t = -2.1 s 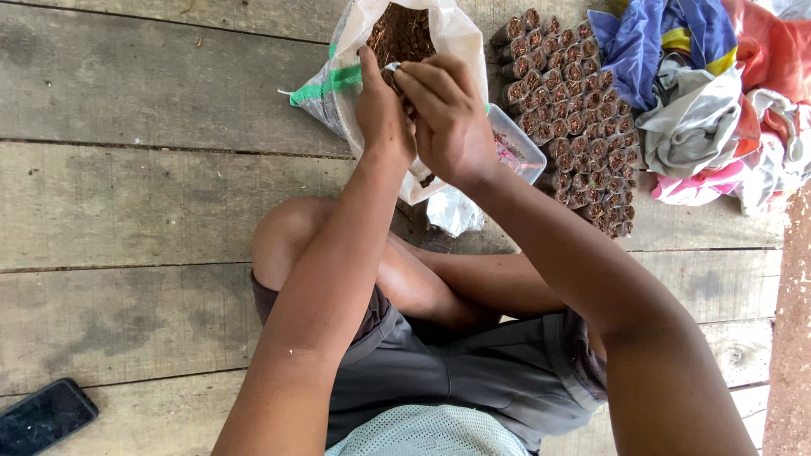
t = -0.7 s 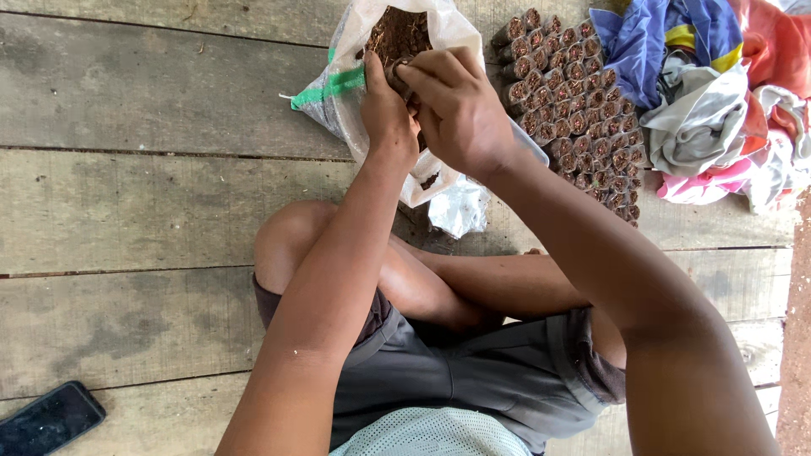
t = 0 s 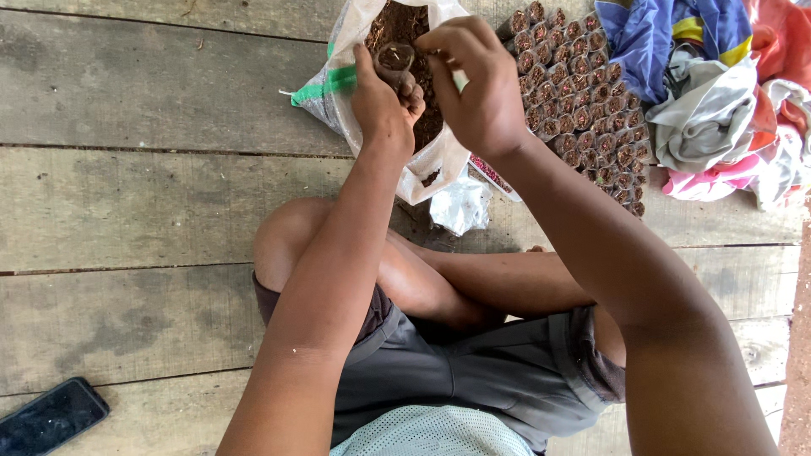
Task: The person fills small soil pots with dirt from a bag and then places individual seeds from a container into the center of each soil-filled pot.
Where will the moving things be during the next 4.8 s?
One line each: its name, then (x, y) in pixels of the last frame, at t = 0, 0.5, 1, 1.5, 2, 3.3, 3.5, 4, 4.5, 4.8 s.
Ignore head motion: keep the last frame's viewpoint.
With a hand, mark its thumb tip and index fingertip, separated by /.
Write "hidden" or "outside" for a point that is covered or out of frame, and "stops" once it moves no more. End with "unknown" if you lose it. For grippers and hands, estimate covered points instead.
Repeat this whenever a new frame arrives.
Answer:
small soil-filled plastic pot: (394, 63) (387, 61) (390, 60) (395, 66) (391, 60) (395, 69) (402, 64) (425, 49) (441, 39) (443, 53)
left hand: (353, 46)/(400, 79) (350, 46)/(396, 79) (350, 43)/(399, 81) (355, 45)/(404, 68) (353, 44)/(396, 75) (370, 48)/(403, 70) (365, 45)/(408, 72) (394, 40)/(425, 42) (449, 80)/(428, 4) (461, 84)/(452, 31)
right hand: (436, 56)/(421, 41) (439, 127)/(434, 134) (434, 126)/(425, 115) (411, 46)/(395, 34) (433, 52)/(395, 29) (431, 92)/(401, 46) (450, 66)/(424, 28) (466, 38)/(450, 39) (483, 26)/(467, 23) (475, 32)/(468, 28)

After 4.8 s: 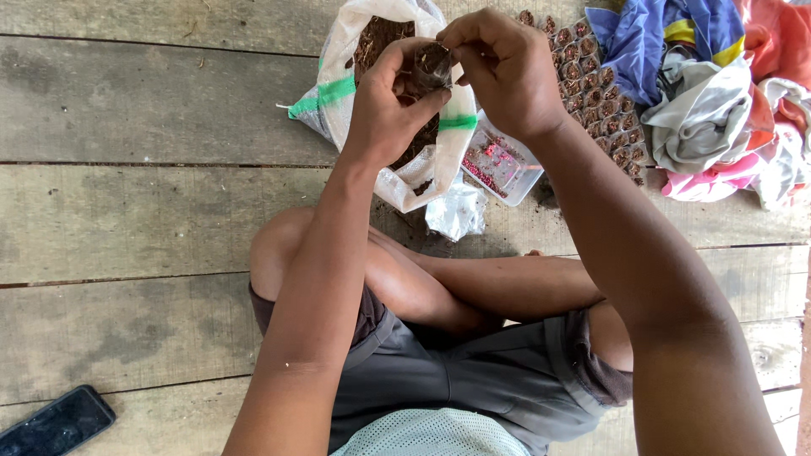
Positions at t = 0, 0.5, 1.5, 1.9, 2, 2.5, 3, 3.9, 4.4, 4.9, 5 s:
small soil-filled plastic pot: (428, 67) (418, 90) (518, 146) (518, 147) (513, 152) (509, 153) (499, 148) (497, 148) (503, 146) stops
left hand: (448, 96)/(436, 46) (455, 98)/(442, 61) (522, 170)/(531, 141) (531, 167)/(529, 140) (525, 168)/(526, 140) (511, 169)/(518, 141) (505, 163)/(508, 137) (506, 164)/(506, 135) (512, 162)/(515, 136) stops
right hand: (458, 46)/(451, 42) (457, 89)/(426, 62) (549, 150)/(545, 151) (573, 141)/(566, 136) (561, 149)/(551, 142) (513, 158)/(503, 160) (505, 156)/(505, 162) (533, 133)/(534, 140) (525, 141)/(521, 146) stops

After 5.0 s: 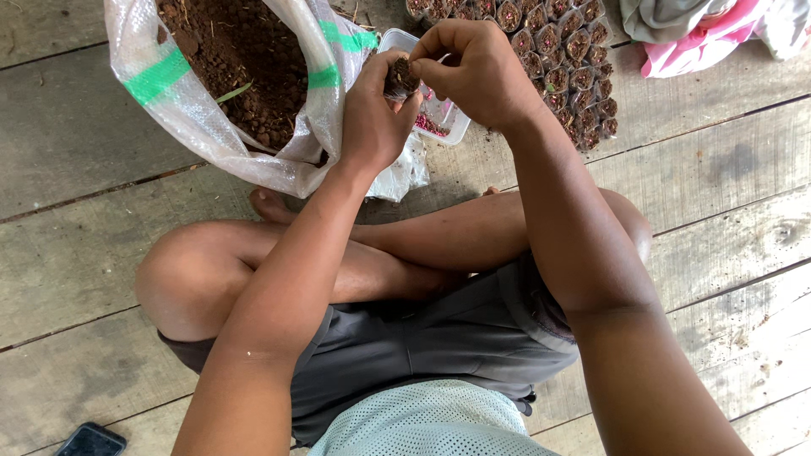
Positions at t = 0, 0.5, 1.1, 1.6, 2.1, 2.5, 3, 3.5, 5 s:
left hand: (417, 93)/(413, 60) (419, 96)/(414, 65) (418, 94)/(417, 61) (417, 95)/(421, 67) (419, 94)/(423, 74) (416, 95)/(421, 80) (419, 95)/(421, 72) (419, 96)/(419, 67) (426, 86)/(395, 61)
right hand: (420, 66)/(417, 73) (419, 68)/(421, 70) (429, 64)/(413, 66) (430, 63)/(409, 61) (425, 63)/(401, 61) (428, 64)/(407, 64) (427, 62)/(407, 61) (448, 54)/(437, 51) (450, 74)/(450, 66)

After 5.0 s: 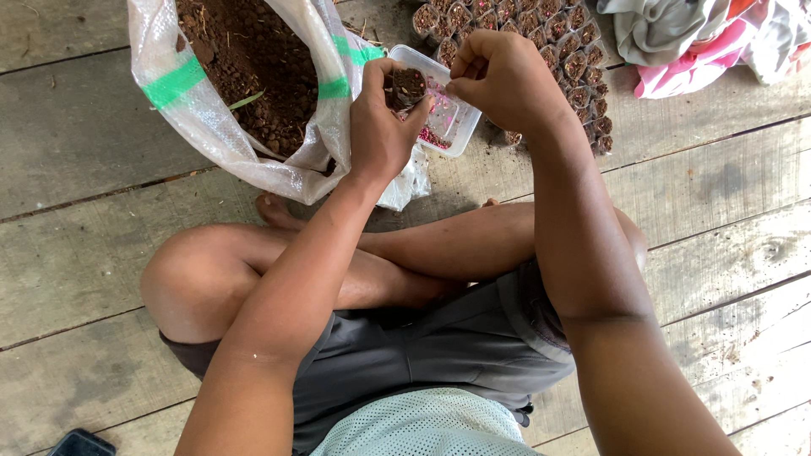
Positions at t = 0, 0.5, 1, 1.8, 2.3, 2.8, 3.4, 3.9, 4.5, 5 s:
right hand: (455, 88)/(456, 81) (440, 70)/(433, 68) (429, 75)/(421, 72) (437, 76)/(432, 79) (431, 81)/(418, 80) (441, 87)/(432, 83) (434, 73)/(419, 65) (433, 78)/(428, 73) (440, 78)/(430, 74) (439, 81)/(432, 80)

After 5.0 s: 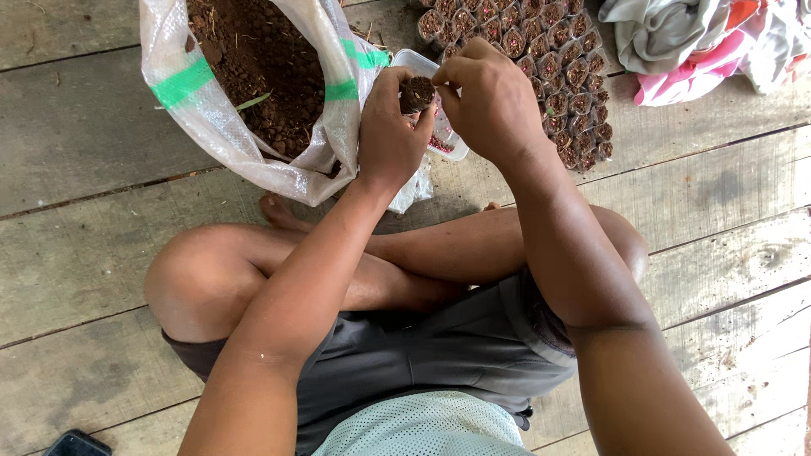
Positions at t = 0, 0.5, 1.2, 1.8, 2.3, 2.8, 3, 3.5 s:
small soil-filled plastic pot: (416, 95) (414, 93) (412, 93) (409, 94) (412, 94) (419, 88) (428, 84) (427, 77)
left hand: (432, 102)/(418, 82) (435, 97)/(417, 81) (435, 100)/(417, 76) (432, 97)/(413, 77) (433, 99)/(419, 79) (435, 109)/(416, 54) (437, 117)/(434, 65) (437, 111)/(424, 54)

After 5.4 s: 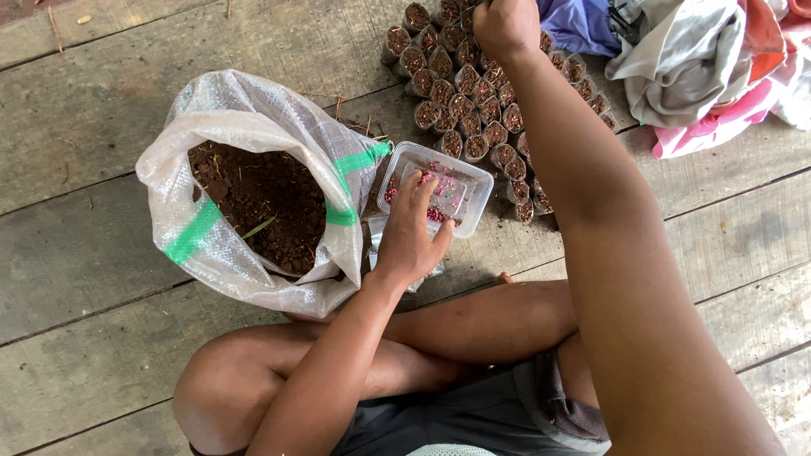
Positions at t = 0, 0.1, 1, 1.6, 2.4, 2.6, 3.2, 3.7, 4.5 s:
small empty clear plastic bag: hidden hidden hidden hidden (406, 256) (412, 283) (378, 249) (401, 243) (400, 250)
left hand: (450, 220)/(436, 179) (444, 215)/(431, 179) (381, 186)/(396, 161) (444, 242)/(444, 238) (397, 262)/(404, 233) (402, 296)/(421, 262) (356, 237)/(357, 239) (389, 245)/(392, 235) (376, 230)/(378, 226)

